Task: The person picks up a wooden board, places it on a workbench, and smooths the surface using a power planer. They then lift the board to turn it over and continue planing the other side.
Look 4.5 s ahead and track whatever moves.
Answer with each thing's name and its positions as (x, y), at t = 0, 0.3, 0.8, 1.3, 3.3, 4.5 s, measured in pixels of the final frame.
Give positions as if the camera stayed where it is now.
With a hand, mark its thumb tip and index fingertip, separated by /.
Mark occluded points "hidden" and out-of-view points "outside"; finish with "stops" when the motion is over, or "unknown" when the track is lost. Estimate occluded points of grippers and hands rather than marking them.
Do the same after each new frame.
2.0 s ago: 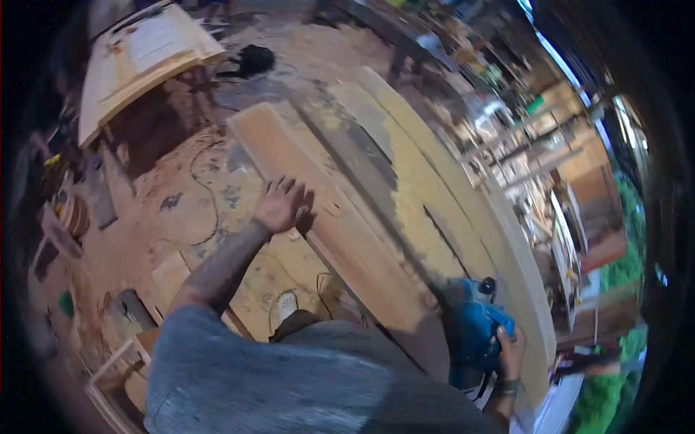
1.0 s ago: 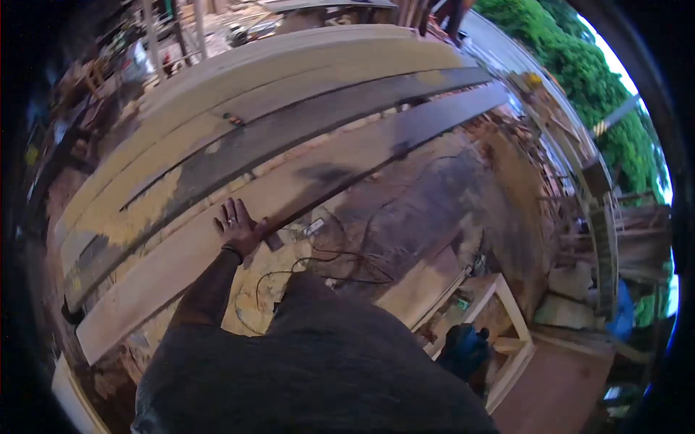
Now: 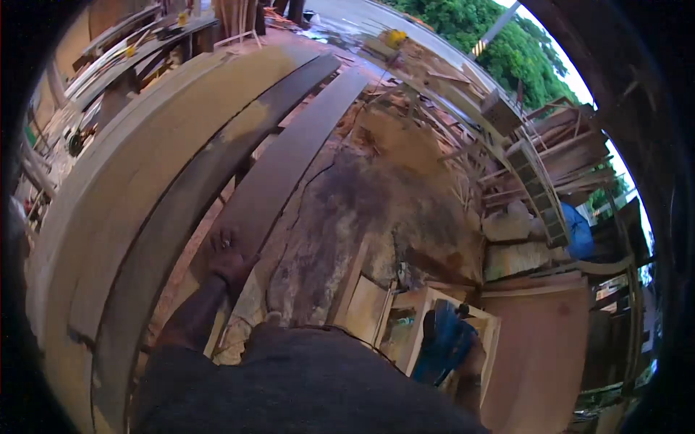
blue power planer: (443, 342) (452, 287) (454, 205) (433, 134) (301, 59) (301, 59)
long planed wooden board: (223, 255) (223, 255) (223, 255) (223, 255) (361, 75) (340, 96)
left hand: (258, 257)/(232, 228) (293, 195)/(271, 172) (311, 149)/(292, 131) (339, 108)/(321, 94) (379, 85)/(372, 88) (354, 86)/(345, 90)
right hand: (476, 332)/(466, 329) (478, 268)/(471, 270) (464, 181)/(461, 185) (443, 115)/(441, 119) (363, 68)/(357, 66) (343, 82)/(335, 85)

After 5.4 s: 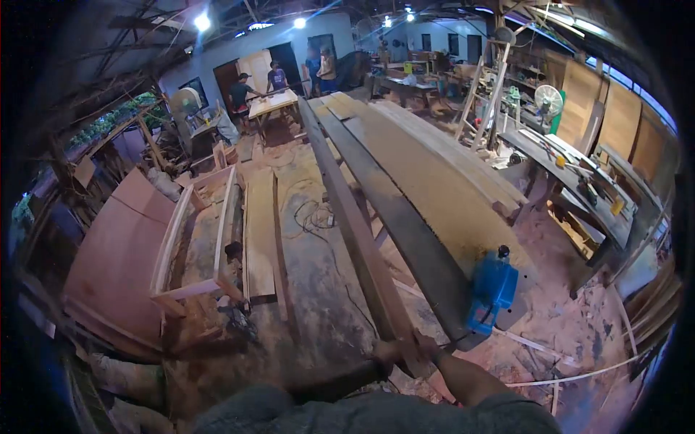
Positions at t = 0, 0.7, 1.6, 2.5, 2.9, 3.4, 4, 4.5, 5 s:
long planed wooden board: (350, 222) (361, 209) (390, 237) (399, 299) stops
left hand: (402, 351)/(399, 348) (429, 333)/(404, 321) (406, 311)/(398, 293) (402, 301)/(391, 270) (405, 303)/(390, 270) (404, 302)/(392, 272) stops
right hand: (412, 331)/(413, 338) (420, 342)/(410, 346) (381, 398)/(378, 401) (330, 395)/(337, 389) (333, 388)/(336, 393) (329, 389)/(332, 389) (331, 389)/(333, 385) (336, 390)/(335, 386) (328, 388)/(326, 385)

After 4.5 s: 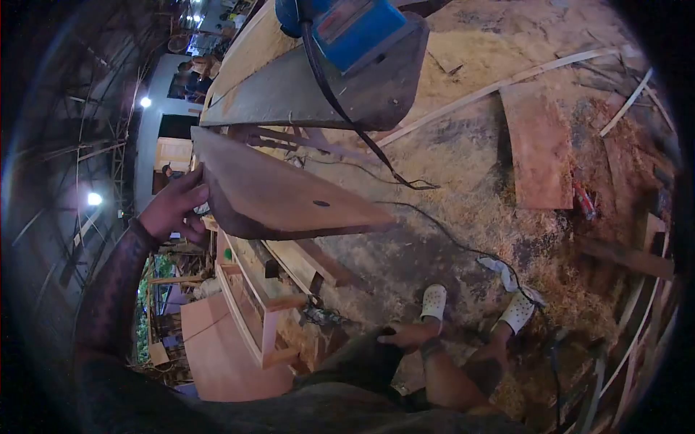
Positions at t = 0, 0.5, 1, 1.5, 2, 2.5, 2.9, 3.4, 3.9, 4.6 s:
long planed wooden board: (255, 182) (255, 182) (255, 181) (251, 178) (141, 175) (171, 169) (165, 172) (146, 185) (167, 170) (171, 173)
left hand: (206, 187)/(202, 168) (205, 187)/(202, 169) (211, 186)/(211, 176) (216, 185)/(222, 171) (198, 193)/(203, 173) (275, 166)/(236, 143) (259, 174)/(233, 148) (232, 181)/(217, 152) (217, 192)/(214, 149) (282, 303)/(293, 294)
right hand: (379, 341)/(388, 329) (379, 339)/(385, 331) (380, 339)/(388, 331) (378, 337)/(387, 329) (367, 350)/(383, 338) (445, 385)/(480, 339) (433, 391)/(463, 349) (209, 237)/(176, 195) (269, 217)/(269, 149) (193, 256)/(218, 170)

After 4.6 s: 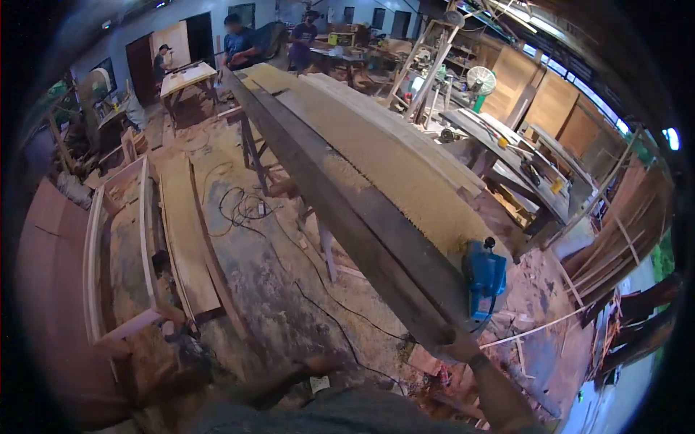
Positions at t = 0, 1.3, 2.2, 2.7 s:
long planed wooden board: (320, 201) (371, 224) (352, 211) (329, 234)
left hand: (340, 370)/(347, 367) (448, 322)/(431, 332) (441, 331)/(427, 336) (389, 355)/(389, 353)
right hand: (434, 351)/(444, 319) (437, 354)/(436, 336) (441, 340)/(423, 335) (426, 356)/(428, 339)

